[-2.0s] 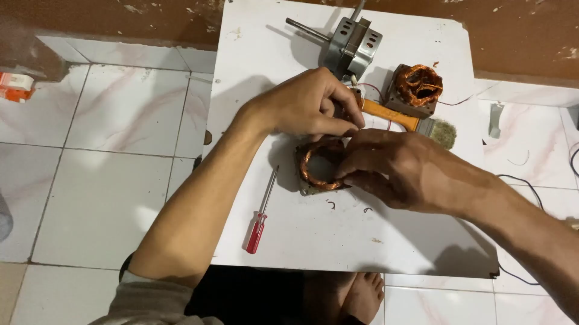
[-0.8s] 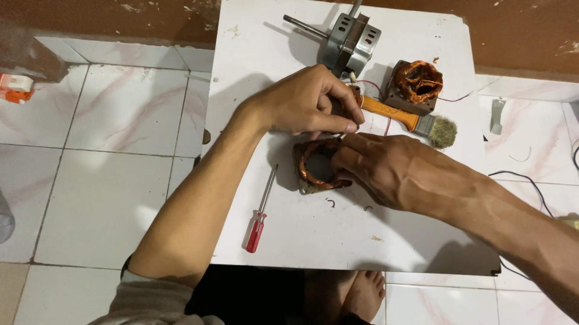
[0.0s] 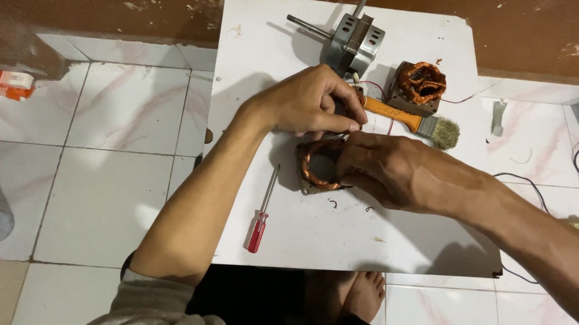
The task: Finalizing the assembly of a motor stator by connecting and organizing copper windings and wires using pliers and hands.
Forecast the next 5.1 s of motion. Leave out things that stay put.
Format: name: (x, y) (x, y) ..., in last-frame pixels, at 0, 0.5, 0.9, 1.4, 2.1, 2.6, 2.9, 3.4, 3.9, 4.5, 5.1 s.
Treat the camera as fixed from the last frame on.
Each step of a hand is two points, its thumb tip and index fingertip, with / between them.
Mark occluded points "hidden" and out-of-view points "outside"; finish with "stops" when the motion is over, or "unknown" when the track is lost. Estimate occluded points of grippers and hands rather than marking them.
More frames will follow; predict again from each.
square stator with copper winding ring: (325, 166) (323, 165) (321, 166) (325, 165) (330, 163) (342, 154) (341, 154) (346, 150) (355, 147) stops
orange-handled cutting pliers: (391, 155) (391, 155) (391, 155) (391, 155) (391, 155) (391, 155) (391, 155) (405, 166) (428, 151) (412, 146) (408, 144)
left hand: (346, 136)/(352, 129) (350, 139)/(352, 132) (345, 136)/(354, 130) (351, 127)/(359, 124) (344, 121)/(355, 123) (348, 136)/(349, 131) (347, 137)/(348, 130) (355, 136)/(362, 126) (356, 126)/(357, 121) (375, 116)/(372, 111) (384, 120)/(379, 120)
right hand: (351, 185)/(345, 180) (348, 183)/(344, 180) (328, 183)/(317, 177) (335, 182)/(337, 190) (338, 165)/(342, 162) (403, 180)/(398, 150) (404, 195)/(398, 132) (400, 183)/(406, 152) (418, 166)/(427, 140) (405, 157)/(404, 140) (397, 154)/(402, 135)

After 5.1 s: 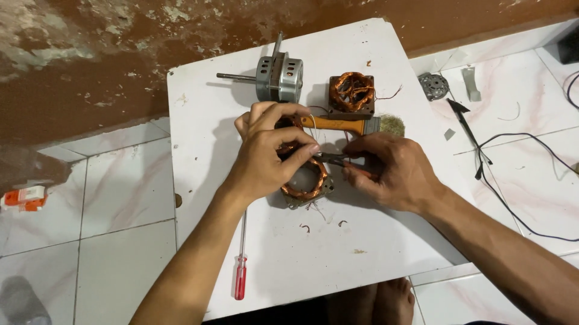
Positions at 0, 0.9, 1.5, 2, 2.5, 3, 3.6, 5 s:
orange-handled cutting pliers: (348, 162) (353, 156) (355, 152) (350, 150) (357, 150) stops
left hand: (319, 148)/(316, 148) (310, 135)/(307, 137) (308, 135)/(303, 135) (307, 138)/(302, 135) (304, 141)/(299, 141) (299, 147)/(303, 144) (289, 161)/(292, 155) (300, 166)/(286, 163)
right hand: (346, 172)/(349, 152) (350, 167)/(354, 139) (348, 163)/(356, 137) (337, 160)/(339, 135) (312, 143)/(310, 138) (328, 144)/(328, 143) (319, 154)/(316, 151) (311, 170)/(306, 163)

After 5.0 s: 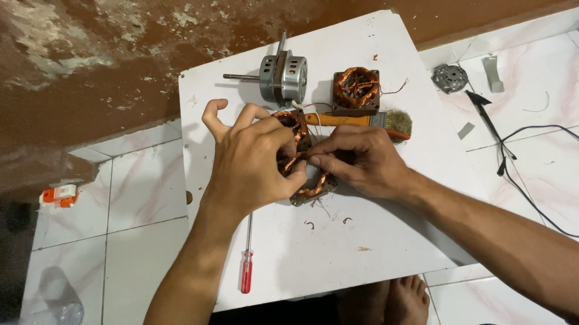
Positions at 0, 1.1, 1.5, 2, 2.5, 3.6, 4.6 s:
left hand: (304, 162)/(290, 159) (288, 169)/(283, 164) (289, 161)/(284, 163) (287, 164)/(283, 163) (295, 164)/(293, 158) (292, 166)/(293, 150) (296, 152)/(286, 154)

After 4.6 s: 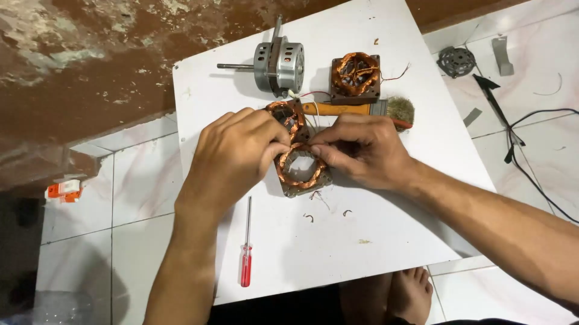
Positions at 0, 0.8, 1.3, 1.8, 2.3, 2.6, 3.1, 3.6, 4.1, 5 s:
square stator with copper winding ring: (302, 169) (305, 167) (304, 167) (301, 166) (299, 170) (298, 170) (311, 170) (316, 167) stops
left hand: (290, 141)/(279, 144) (294, 136)/(283, 136) (291, 139)/(284, 128) (286, 143)/(285, 138) (269, 116)/(282, 110) (268, 117)/(281, 109) (270, 117)/(282, 113) (272, 116)/(278, 118) (284, 133)/(277, 136) (302, 132)/(295, 129)
right hand: (316, 149)/(312, 147) (314, 153)/(310, 150) (312, 150)/(310, 146) (308, 161)/(306, 151) (299, 148)/(300, 152) (292, 153)/(295, 149) (314, 151)/(313, 146) (327, 132)/(323, 138) (352, 135)/(351, 125) (417, 229)/(421, 201)

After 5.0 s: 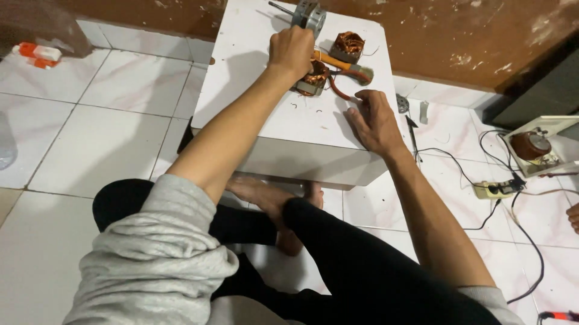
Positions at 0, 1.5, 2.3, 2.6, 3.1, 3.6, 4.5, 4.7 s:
square stator with copper winding ring: (310, 78) (310, 78) (305, 76) (301, 81) (303, 77) (305, 79) (308, 66) (308, 64)
left hand: (304, 61)/(303, 55) (299, 60)/(302, 60) (291, 64)/(295, 61) (292, 62)/(295, 60) (294, 62)/(295, 64) (299, 64)/(301, 64) stops
right hand: (351, 110)/(357, 97) (342, 112)/(350, 95) (314, 76)/(315, 77) (303, 86)/(308, 86) (311, 69)/(312, 69) (307, 73)/(308, 69) (308, 69)/(309, 67) (310, 70)/(310, 72)

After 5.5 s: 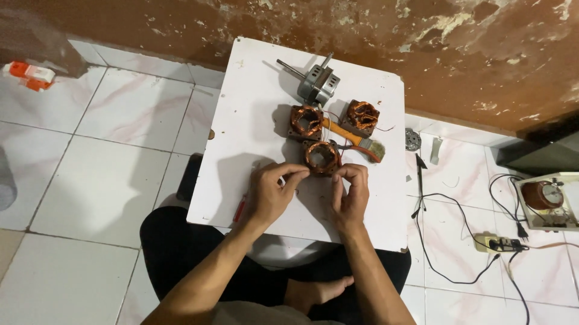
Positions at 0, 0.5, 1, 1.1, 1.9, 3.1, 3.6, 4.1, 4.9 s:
square stator with copper winding ring: (321, 159) (321, 159) (321, 159) (321, 159) (320, 159) (313, 178) (312, 175) stops
left hand: (309, 171)/(309, 172) (303, 167)/(306, 167) (308, 175)/(310, 176) (305, 175)/(308, 176) (314, 180)/(314, 158) (315, 194)/(317, 176) (315, 194)/(316, 180) (315, 194)/(316, 180) (319, 192)/(316, 179)
right hand: (337, 172)/(334, 175) (338, 174)/(334, 176) (313, 179)/(313, 176) (315, 179)/(314, 178) (335, 185)/(336, 185) (332, 193)/(337, 196) (333, 193)/(337, 198) (327, 193)/(330, 198) (326, 191)/(327, 188)

